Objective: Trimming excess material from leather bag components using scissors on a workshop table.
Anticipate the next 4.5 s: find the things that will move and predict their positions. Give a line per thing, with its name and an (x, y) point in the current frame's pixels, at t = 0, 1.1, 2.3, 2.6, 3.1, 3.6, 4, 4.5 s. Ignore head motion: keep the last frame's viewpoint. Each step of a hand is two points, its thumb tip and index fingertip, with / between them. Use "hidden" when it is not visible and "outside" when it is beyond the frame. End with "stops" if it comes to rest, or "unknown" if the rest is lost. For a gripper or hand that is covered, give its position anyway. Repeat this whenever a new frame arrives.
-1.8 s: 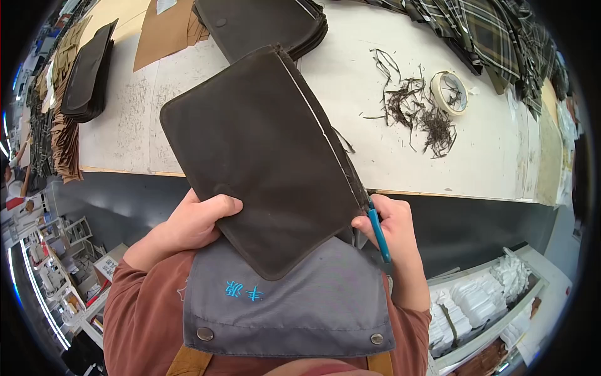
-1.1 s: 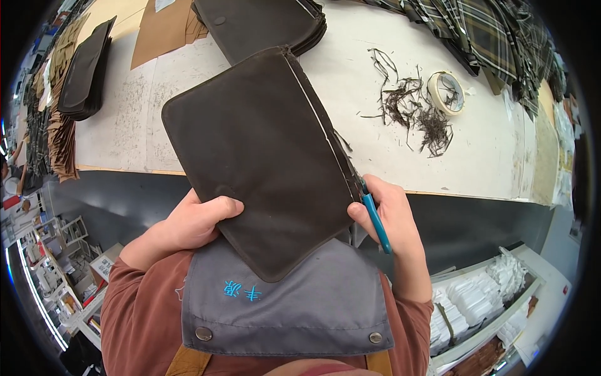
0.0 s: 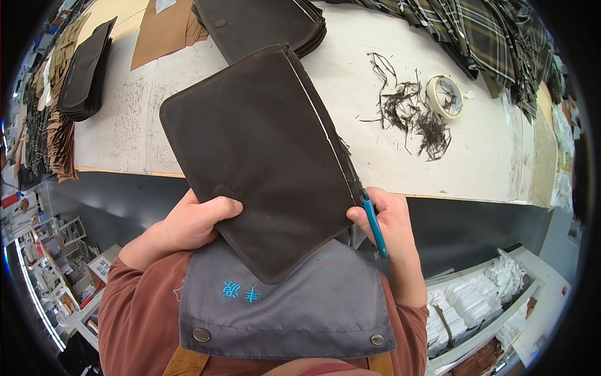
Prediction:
dark brown leather bag flap: (261, 162) (264, 163) (268, 164) (269, 164) (271, 162) (280, 167) stops
teal-handled scissors: (364, 198) (361, 184) (360, 170) (361, 171) (361, 171) (368, 166) stops
left hand: (236, 204)/(255, 179) (242, 207)/(261, 189) (247, 208)/(266, 194) (249, 207)/(268, 192) (250, 205)/(269, 193) (256, 207)/(276, 194) stops
right hand: (339, 214)/(374, 218) (333, 200)/(369, 206) (332, 186)/(370, 190) (333, 186)/(372, 195) (334, 186)/(372, 196) (345, 177)/(372, 184) (343, 176)/(374, 188) (342, 177)/(374, 192)

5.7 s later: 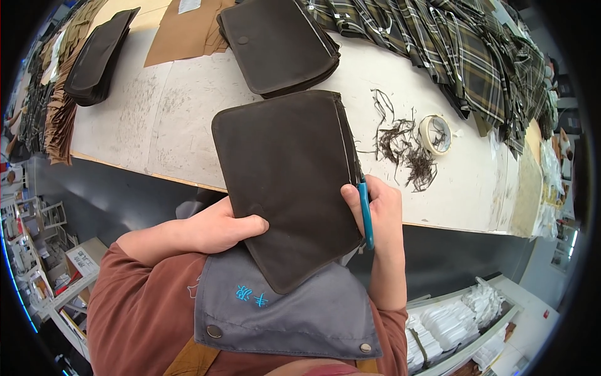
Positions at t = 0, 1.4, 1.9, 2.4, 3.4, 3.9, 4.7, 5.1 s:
dark brown leather bag flap: (288, 186) (303, 185) (299, 185) (297, 184) (267, 178) (249, 158) (258, 220) (256, 220)
teal-handled scissors: (362, 180) (371, 175) (367, 170) (367, 166) (358, 148) (397, 172) (402, 181) (390, 181)
left hand: (265, 224)/(285, 211) (271, 230)/(295, 206) (270, 230)/(296, 207) (269, 227)/(295, 206) (244, 221)/(261, 204) (221, 209)/(244, 192) (191, 144)/(212, 151) (193, 135)/(196, 151)
right hand: (337, 189)/(368, 205) (347, 177)/(371, 199) (343, 172)/(371, 194) (342, 167)/(368, 192) (337, 154)/(357, 171) (347, 182)/(365, 183) (360, 199)/(377, 193) (349, 202)/(364, 195)

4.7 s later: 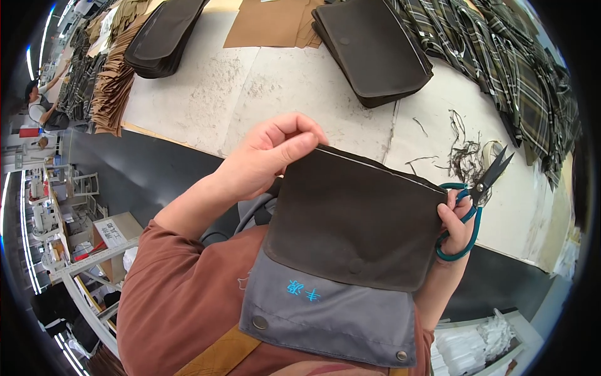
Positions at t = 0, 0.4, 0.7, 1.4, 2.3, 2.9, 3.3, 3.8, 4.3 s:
dark brown leather bag flap: (355, 218) (351, 218) (352, 221) (345, 221) (353, 229) (355, 229) (357, 228) (360, 229) hidden
teal-handled scissors: (474, 196) (464, 194) (466, 198) (462, 211) (447, 210) (447, 214) (447, 213) (446, 209) (458, 218)
left hand: (303, 133)/(322, 144) (299, 124)/(300, 141) (303, 117)/(320, 127) (383, 186)/(388, 198) (367, 175)/(388, 193) stops
right hand: (440, 208)/(452, 204) (428, 210)/(441, 206) (432, 210)/(442, 208) (425, 222)/(437, 219) (440, 248)/(451, 209) (441, 245)/(458, 219) (441, 244)/(462, 219) (443, 242)/(463, 219) (455, 252)/(462, 223)

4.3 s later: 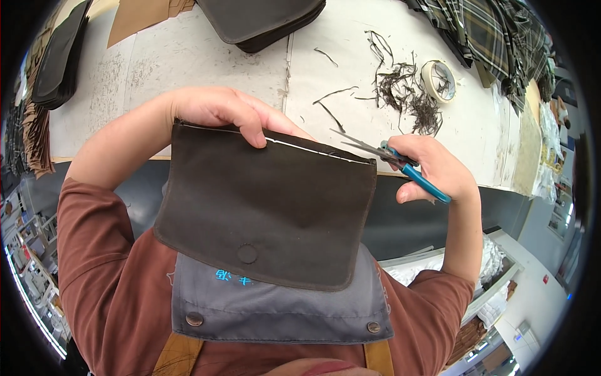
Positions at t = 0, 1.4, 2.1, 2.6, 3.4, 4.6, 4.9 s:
dark brown leather bag flap: hidden (270, 208) (271, 210) (271, 210) (280, 210) (275, 201) (258, 196)
teal-handled scissors: (396, 160) (411, 146) (408, 146) (406, 147) (415, 150) (417, 155) (400, 141)
right hand: (397, 207)/(406, 163) (360, 174)/(377, 168) (358, 174)/(375, 168) (355, 174)/(370, 168) (359, 176)/(375, 165) (362, 173)/(386, 164) (346, 165)/(370, 152)

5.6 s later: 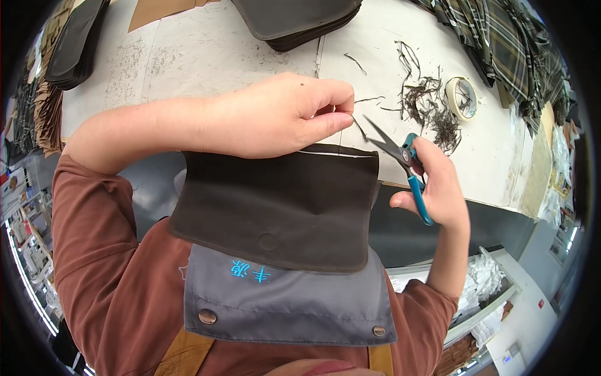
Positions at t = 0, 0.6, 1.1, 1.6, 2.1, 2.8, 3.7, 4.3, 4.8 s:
dark brown leather bag flap: (279, 205) (282, 204) (281, 206) (303, 170) (296, 158) (286, 159) (284, 159) (285, 163) (286, 150)
teal-handled scissors: (407, 162) (400, 163) (386, 165) (406, 148) (417, 139) stops
left hand: (344, 123)/(329, 124) (360, 121)/(344, 125) (356, 126)/(338, 138) (333, 140)/(349, 135) (330, 124)/(345, 121) (352, 126)/(349, 124) (366, 111)/(352, 127) (360, 124)/(349, 123) (253, 104)/(249, 101)
right hand: (385, 206)/(417, 165) (396, 209)/(422, 163) (375, 211)/(401, 165) (409, 168)/(423, 164) (413, 160)/(431, 167) (352, 148)/(357, 150) (348, 148)/(355, 152) (349, 149)/(357, 152) (367, 138)/(364, 137)

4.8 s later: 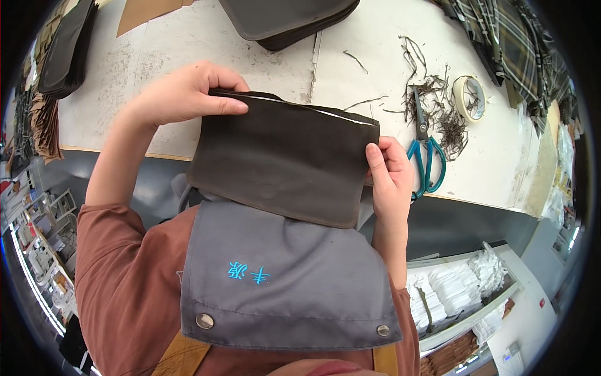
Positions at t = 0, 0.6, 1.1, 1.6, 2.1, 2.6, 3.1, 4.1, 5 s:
dark brown leather bag flap: (282, 158) (272, 164) (275, 168) (269, 143) (270, 135) (275, 132) (280, 140) (248, 123) (275, 129)
left hand: (245, 111)/(242, 107) (248, 120)/(259, 108) (294, 110)/(289, 105) (180, 62)/(222, 81) (199, 162)/(251, 132) (209, 145)/(258, 127) (247, 198)/(282, 156) (207, 182)/(245, 143) (230, 174)/(265, 141)
right hand: (368, 143)/(366, 142) (382, 122)/(386, 111) (354, 130)/(358, 123) (344, 122)/(341, 121) (360, 112)/(344, 113) (375, 123)/(365, 118) (372, 105)/(374, 86) (423, 171)/(439, 164) (431, 155)/(443, 149)

